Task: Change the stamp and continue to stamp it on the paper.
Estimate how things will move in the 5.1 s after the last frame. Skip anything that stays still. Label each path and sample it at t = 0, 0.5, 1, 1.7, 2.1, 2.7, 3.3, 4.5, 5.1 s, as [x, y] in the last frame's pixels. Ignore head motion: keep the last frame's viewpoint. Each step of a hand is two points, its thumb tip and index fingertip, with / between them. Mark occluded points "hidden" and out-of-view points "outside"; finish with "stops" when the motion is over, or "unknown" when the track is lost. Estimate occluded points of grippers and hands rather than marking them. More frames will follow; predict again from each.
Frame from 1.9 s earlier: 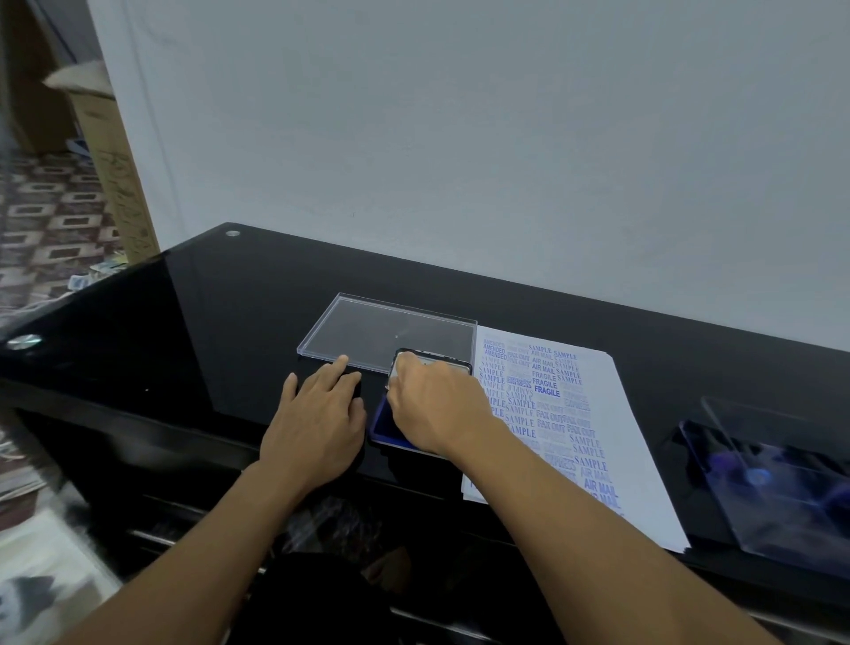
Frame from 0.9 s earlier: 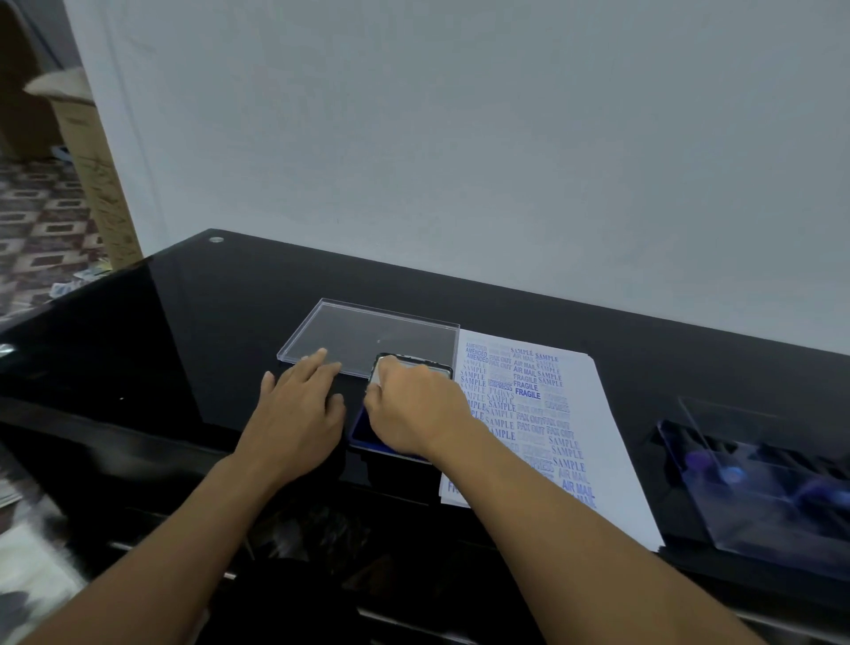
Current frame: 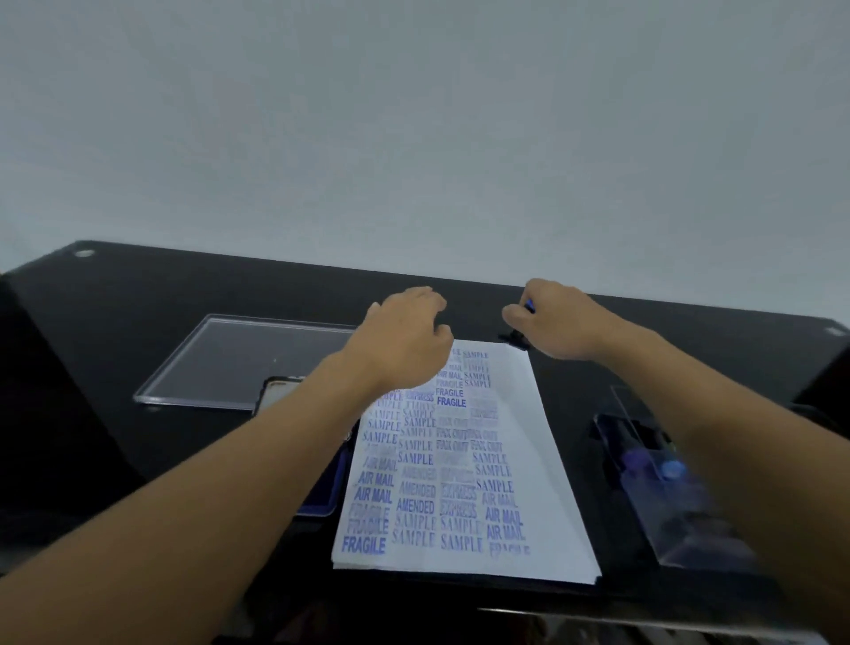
blue-handled rubber stamp: [522, 323] [511, 337] [506, 340] [497, 353] stops
left hand: [438, 327]/[441, 313] [463, 338]/[461, 342] [468, 344]/[465, 343] [469, 347]/[468, 336] stops
right hand: [510, 309]/[537, 327] [500, 324]/[510, 332] [499, 327]/[508, 335] stops

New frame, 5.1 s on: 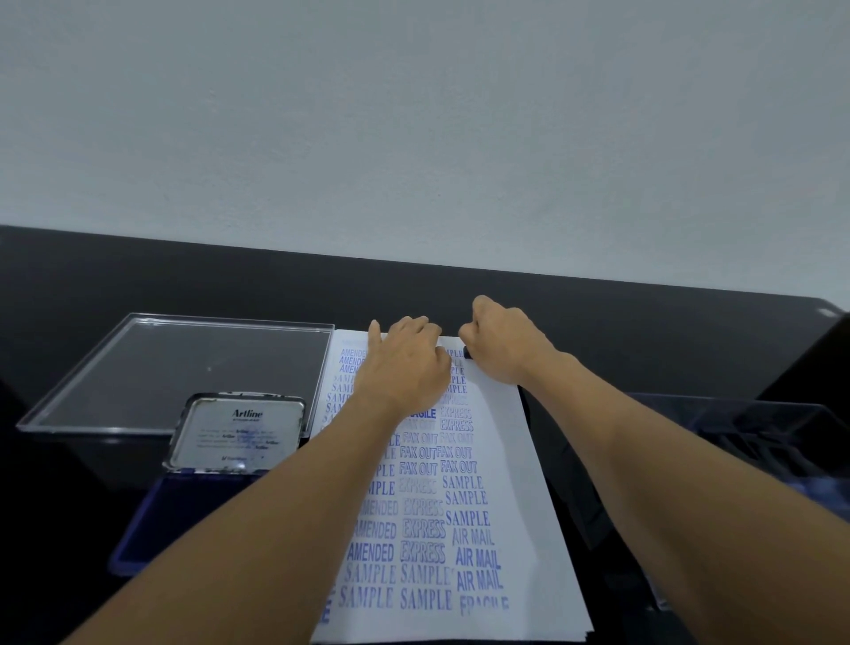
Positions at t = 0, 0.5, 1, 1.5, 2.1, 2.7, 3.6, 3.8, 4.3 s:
blue-handled rubber stamp: [469, 350] [472, 348] [530, 309] [545, 315] [488, 336] [297, 403] [162, 491] [158, 499] hidden
left hand: [439, 343]/[438, 327] [443, 343]/[439, 328] [429, 328]/[441, 321] [415, 312]/[416, 287] [334, 323]/[339, 289] [164, 371]/[180, 334] [100, 483]/[119, 427] stops
right hand: [473, 327]/[483, 333] [473, 321]/[484, 331] [526, 292]/[534, 300] [541, 294]/[549, 303] [479, 314]/[495, 332] [277, 372]/[315, 391] [143, 463]/[170, 489] [135, 471]/[163, 495] [129, 478]/[166, 485]

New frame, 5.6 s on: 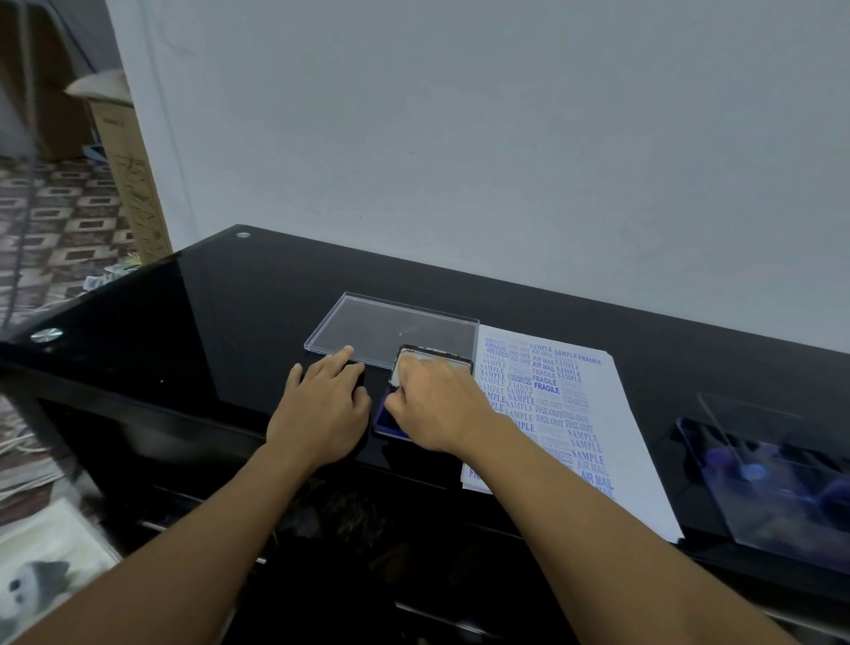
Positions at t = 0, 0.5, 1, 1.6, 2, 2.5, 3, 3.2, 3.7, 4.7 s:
left hand: [361, 385]/[361, 363] [360, 386]/[363, 363] [361, 385]/[361, 365] [360, 385]/[360, 363] [361, 385]/[362, 363] [359, 385]/[361, 366] [361, 384]/[361, 363] [361, 386]/[361, 364] [361, 383]/[363, 363] [501, 328]/[500, 306]
right hand: [395, 386]/[411, 387] [395, 389]/[410, 389] [397, 389]/[412, 392] [395, 389]/[412, 392] [397, 383]/[411, 390] [396, 386]/[411, 391] [396, 386]/[411, 392] [398, 389]/[412, 393] [397, 385]/[412, 391] [576, 320]/[588, 321]

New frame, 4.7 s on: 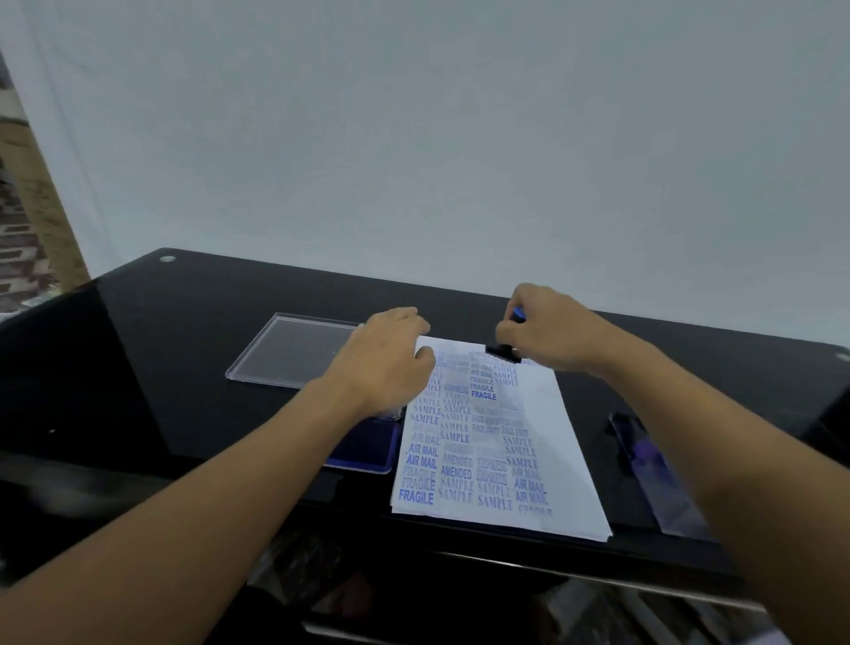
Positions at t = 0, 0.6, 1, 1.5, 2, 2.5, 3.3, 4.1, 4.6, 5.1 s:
blue-handled rubber stamp: [510, 336] [575, 339] [539, 347] [533, 353] [527, 364] stops
left hand: [425, 341]/[426, 318] [498, 337]/[496, 329] [487, 348]/[489, 358] [493, 350]/[491, 361] [495, 350]/[495, 355] [498, 350]/[498, 351] [499, 351]/[498, 349] [500, 351]/[499, 348] [499, 352]/[498, 353] [499, 346]/[497, 335]
right hand: [497, 328]/[509, 327] [569, 332]/[574, 343] [535, 337]/[546, 346] [525, 345]/[533, 348] stops

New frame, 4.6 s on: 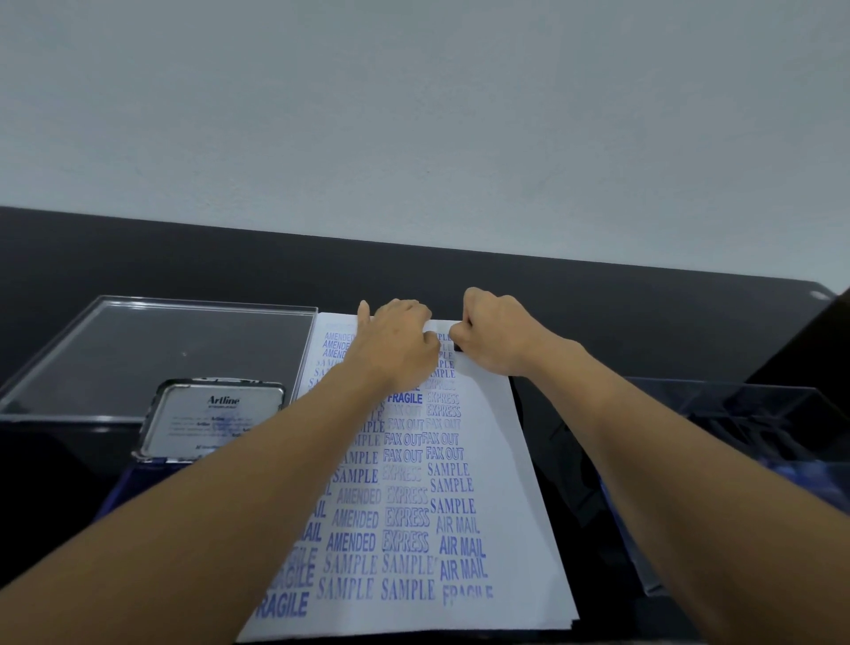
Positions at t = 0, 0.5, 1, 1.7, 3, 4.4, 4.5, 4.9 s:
blue-handled rubber stamp: [460, 344] [465, 339] [525, 278] [632, 296] [726, 430] hidden hidden hidden
left hand: [429, 327]/[430, 327] [427, 321]/[426, 303] [418, 288]/[420, 270] [455, 293]/[453, 265] [673, 432]/[644, 380] [801, 513]/[765, 463] [801, 521]/[762, 464] [806, 519]/[768, 465]
right hand: [463, 322]/[474, 327] [462, 316]/[474, 323] [517, 256]/[523, 270] [603, 270]/[607, 275] [715, 430]/[705, 422] [834, 509]/[819, 527] [839, 519]/[807, 532] [821, 532]/[784, 541]

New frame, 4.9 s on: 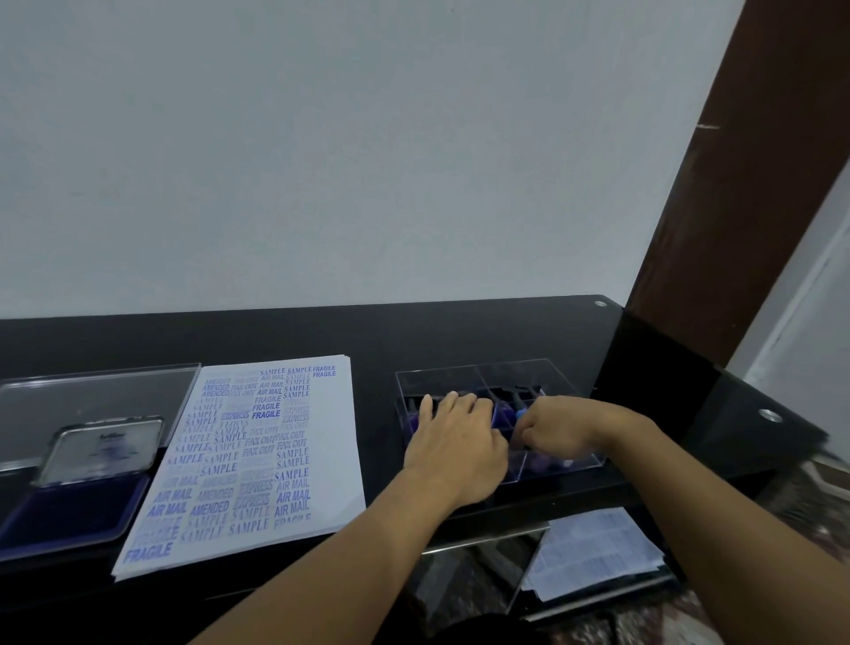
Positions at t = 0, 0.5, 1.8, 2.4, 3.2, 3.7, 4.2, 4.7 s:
purple-handled rubber stamp: [555, 457] [540, 406] [203, 406] [59, 455] outside outside hidden hidden
left hand: [498, 428]/[493, 406] [485, 405]/[484, 386] [120, 411]/[134, 388] outside outside outside stops
right hand: [517, 437]/[512, 453] [523, 417]/[521, 415] [210, 377]/[225, 389] [64, 437]/[97, 440] outside/[20, 474] outside/[10, 488] outside/[17, 481] [7, 487]/[24, 477]

